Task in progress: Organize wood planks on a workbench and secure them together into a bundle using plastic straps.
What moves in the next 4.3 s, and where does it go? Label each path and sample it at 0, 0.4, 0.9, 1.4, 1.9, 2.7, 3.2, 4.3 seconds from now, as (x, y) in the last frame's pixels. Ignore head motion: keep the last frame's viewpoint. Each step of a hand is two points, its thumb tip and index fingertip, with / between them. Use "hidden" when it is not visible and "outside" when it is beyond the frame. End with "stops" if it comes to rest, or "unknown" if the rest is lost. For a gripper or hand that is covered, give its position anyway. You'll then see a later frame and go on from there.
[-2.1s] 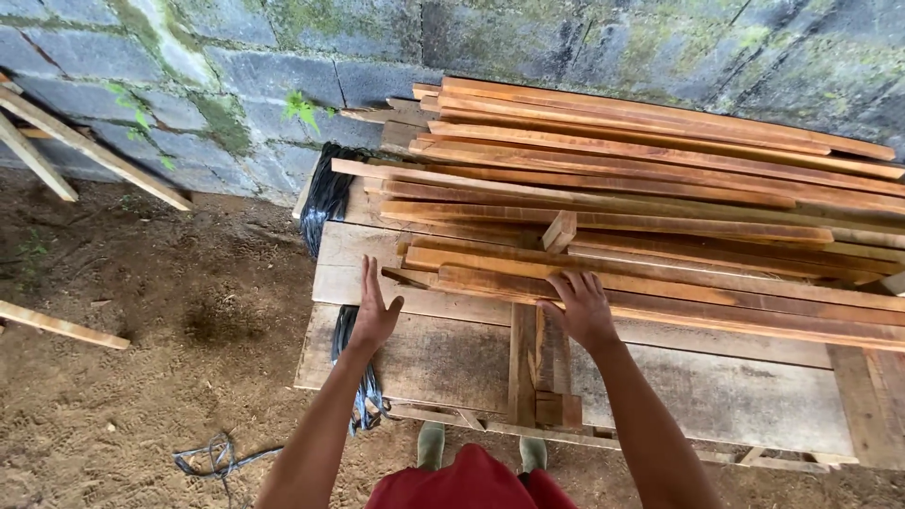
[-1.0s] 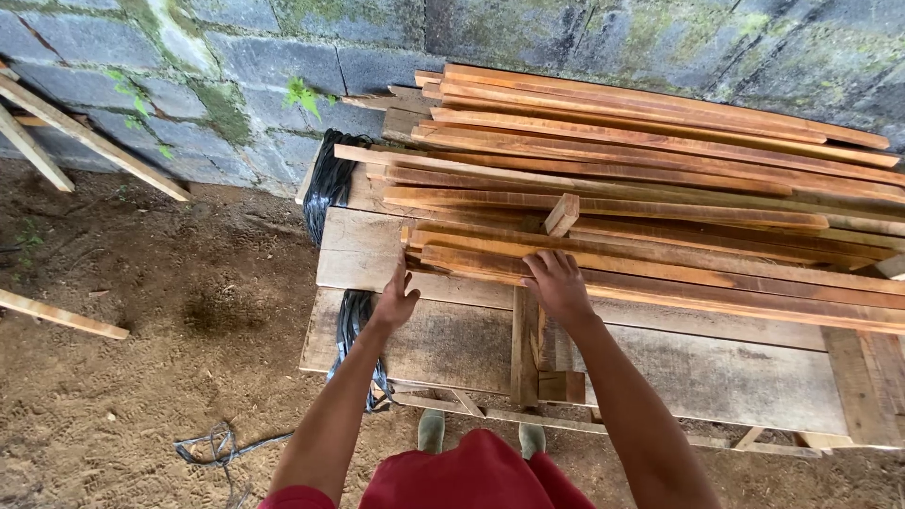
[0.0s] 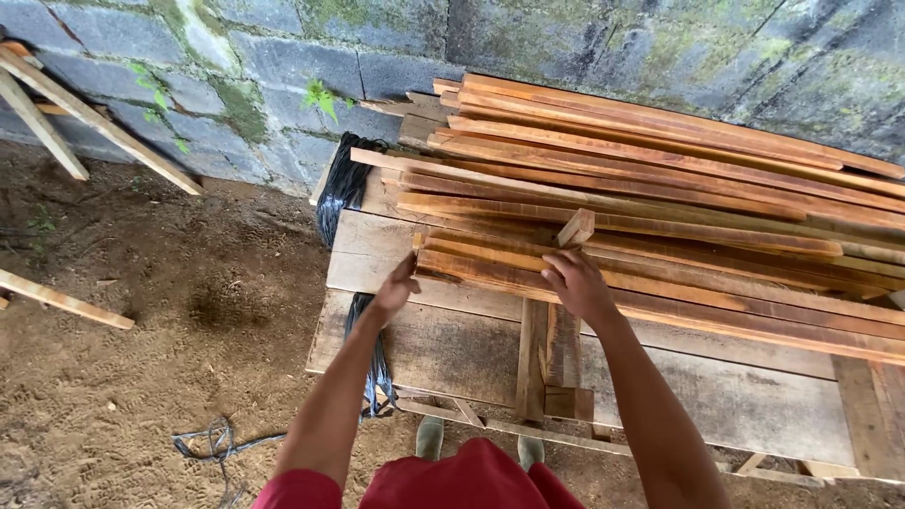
left hand: (423, 295)/(418, 247) (427, 297)/(421, 242) (434, 291)/(425, 242) (405, 266)/(405, 235) (421, 244)/(429, 228) (416, 251)/(429, 241) (408, 253)/(419, 242) (414, 251)/(415, 246)
right hand: (546, 271)/(541, 255) (558, 275)/(556, 257) (557, 272)/(550, 257) (561, 262)/(554, 254) (516, 258)/(523, 254) (514, 259)/(521, 259) (514, 259)/(519, 257) (505, 255)/(507, 259)

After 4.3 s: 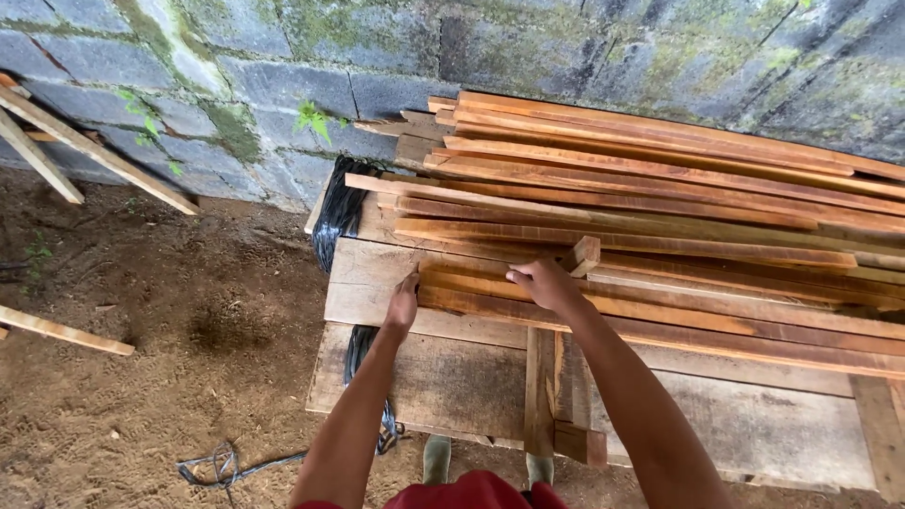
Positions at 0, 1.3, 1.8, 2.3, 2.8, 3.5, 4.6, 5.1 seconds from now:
narrow bunch of long wood planks: (679, 339) (764, 376) (817, 398) (806, 389) (804, 387) (807, 404) stops
wide stack of orange wood planks: (667, 312) (697, 318) (727, 328) (721, 321) (718, 321) (717, 334) stops
left hand: (415, 276)/(417, 270) (623, 348)/(623, 298) (650, 356)/(659, 310) (655, 352)/(673, 297) (692, 354)/(716, 302) (643, 359)/(660, 305) (659, 327)/(651, 303) (668, 338)/(652, 304)
right hand: (511, 280)/(513, 283) (760, 377)/(778, 328) (757, 385)/(787, 330) (770, 375)/(795, 314) (725, 368)/(743, 311) (797, 390)/(822, 329) (793, 387)/(819, 332) (790, 384)/(818, 330)

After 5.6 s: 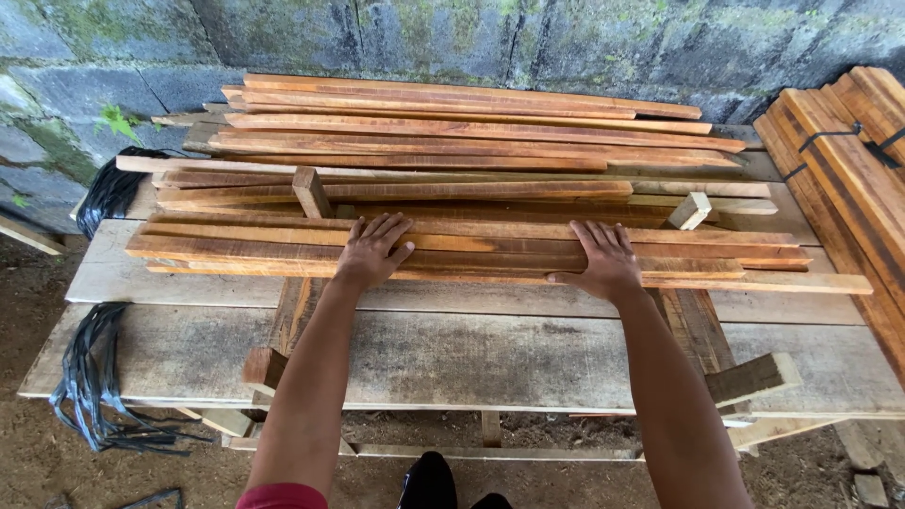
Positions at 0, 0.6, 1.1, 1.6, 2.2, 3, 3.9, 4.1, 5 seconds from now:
left hand: (411, 244)/(410, 222) (408, 243)/(408, 225) (406, 241)/(407, 225) (421, 257)/(404, 218) (421, 258)/(405, 215) (422, 253)/(404, 214) (421, 255)/(403, 220) (422, 256)/(407, 221) (395, 282)/(412, 225)

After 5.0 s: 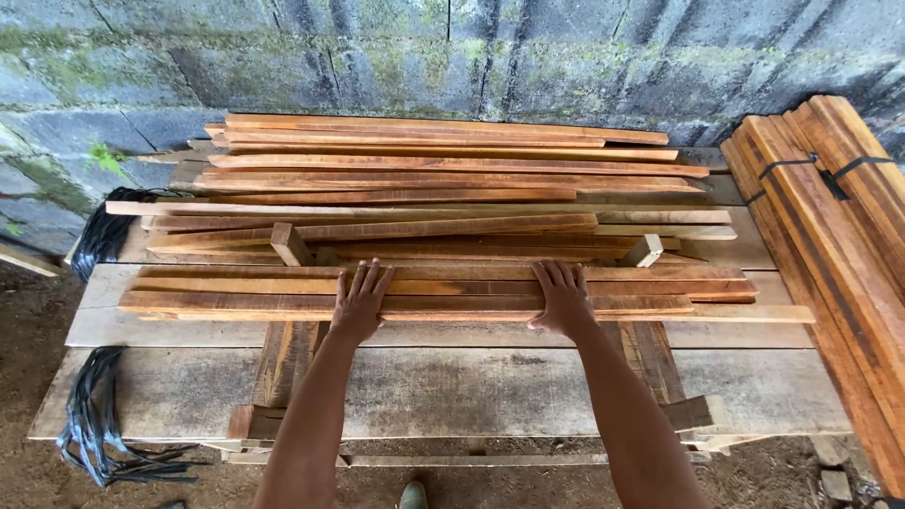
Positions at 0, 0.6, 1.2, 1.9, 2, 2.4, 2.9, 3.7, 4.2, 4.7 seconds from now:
left hand: (376, 322)/(390, 269) (378, 321)/(390, 267) (411, 315)/(395, 264) (401, 274)/(386, 272) (404, 273)/(387, 270) (440, 305)/(431, 270) (410, 329)/(406, 272) (405, 329)/(386, 276) stops
right hand: (530, 326)/(531, 262) (530, 326)/(531, 261) (525, 325)/(533, 261) (511, 273)/(537, 270) (509, 271)/(537, 267) (484, 313)/(499, 267) (512, 332)/(516, 268) (526, 329)/(539, 274) stops

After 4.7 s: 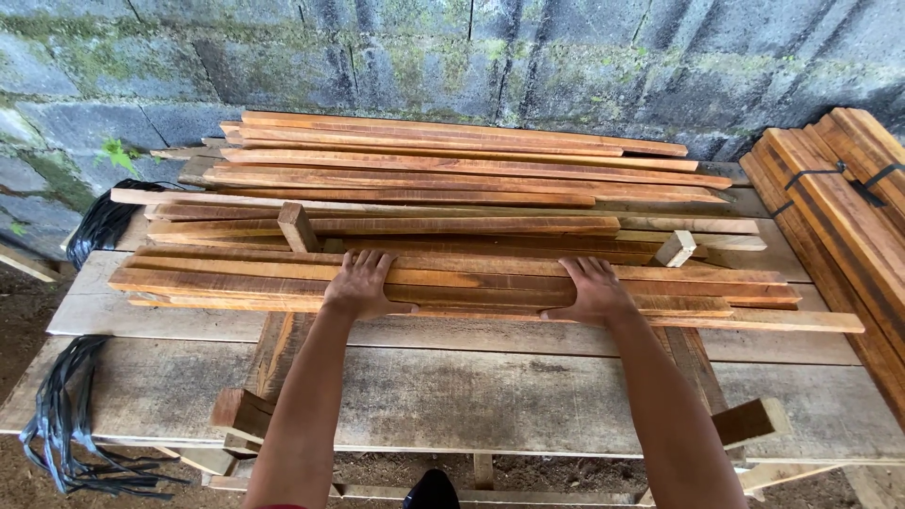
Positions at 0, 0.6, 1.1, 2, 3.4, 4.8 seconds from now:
left hand: (413, 312)/(392, 259) (413, 310)/(392, 260) (414, 310)/(394, 256) (408, 279)/(392, 248) (457, 293)/(453, 260) (369, 299)/(366, 317)
right hand: (546, 321)/(562, 265) (546, 321)/(561, 263) (547, 319)/(561, 262) (548, 313)/(556, 251) (465, 284)/(470, 254) (625, 299)/(608, 323)

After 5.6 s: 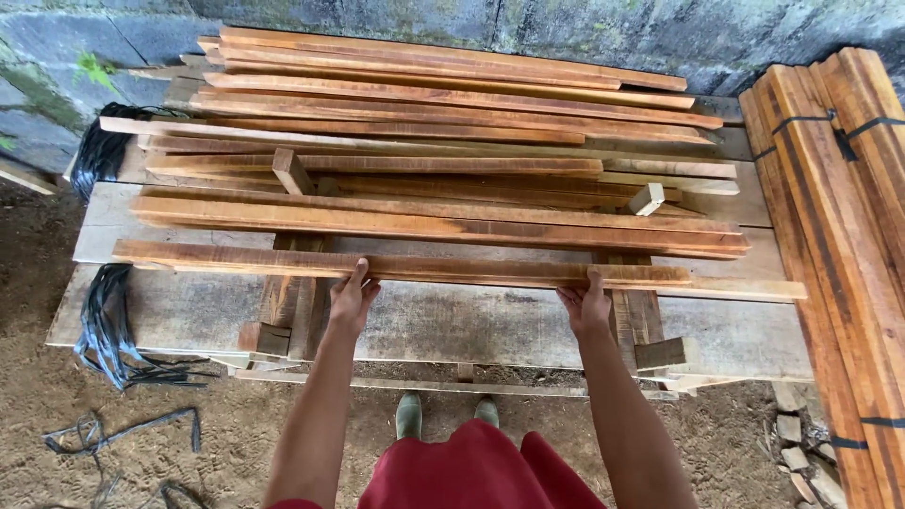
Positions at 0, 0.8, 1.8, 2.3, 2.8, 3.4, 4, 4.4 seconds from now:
narrow bunch of long wood planks: (460, 271) (455, 272) (451, 311) (451, 320) (454, 317) stops
left hand: (362, 262)/(354, 278) (356, 287)/(361, 257) (349, 319)/(348, 308) (355, 331)/(349, 319) (445, 329)/(457, 309) (346, 328)/(340, 314) (377, 307)/(347, 312) (370, 246)/(369, 263)
right hand: (591, 268)/(586, 286) (565, 296)/(559, 263) (573, 327)/(574, 320) (566, 338)/(571, 330) (491, 334)/(490, 317) (587, 339)/(587, 329) (550, 304)/(582, 330) (559, 253)/(571, 271)

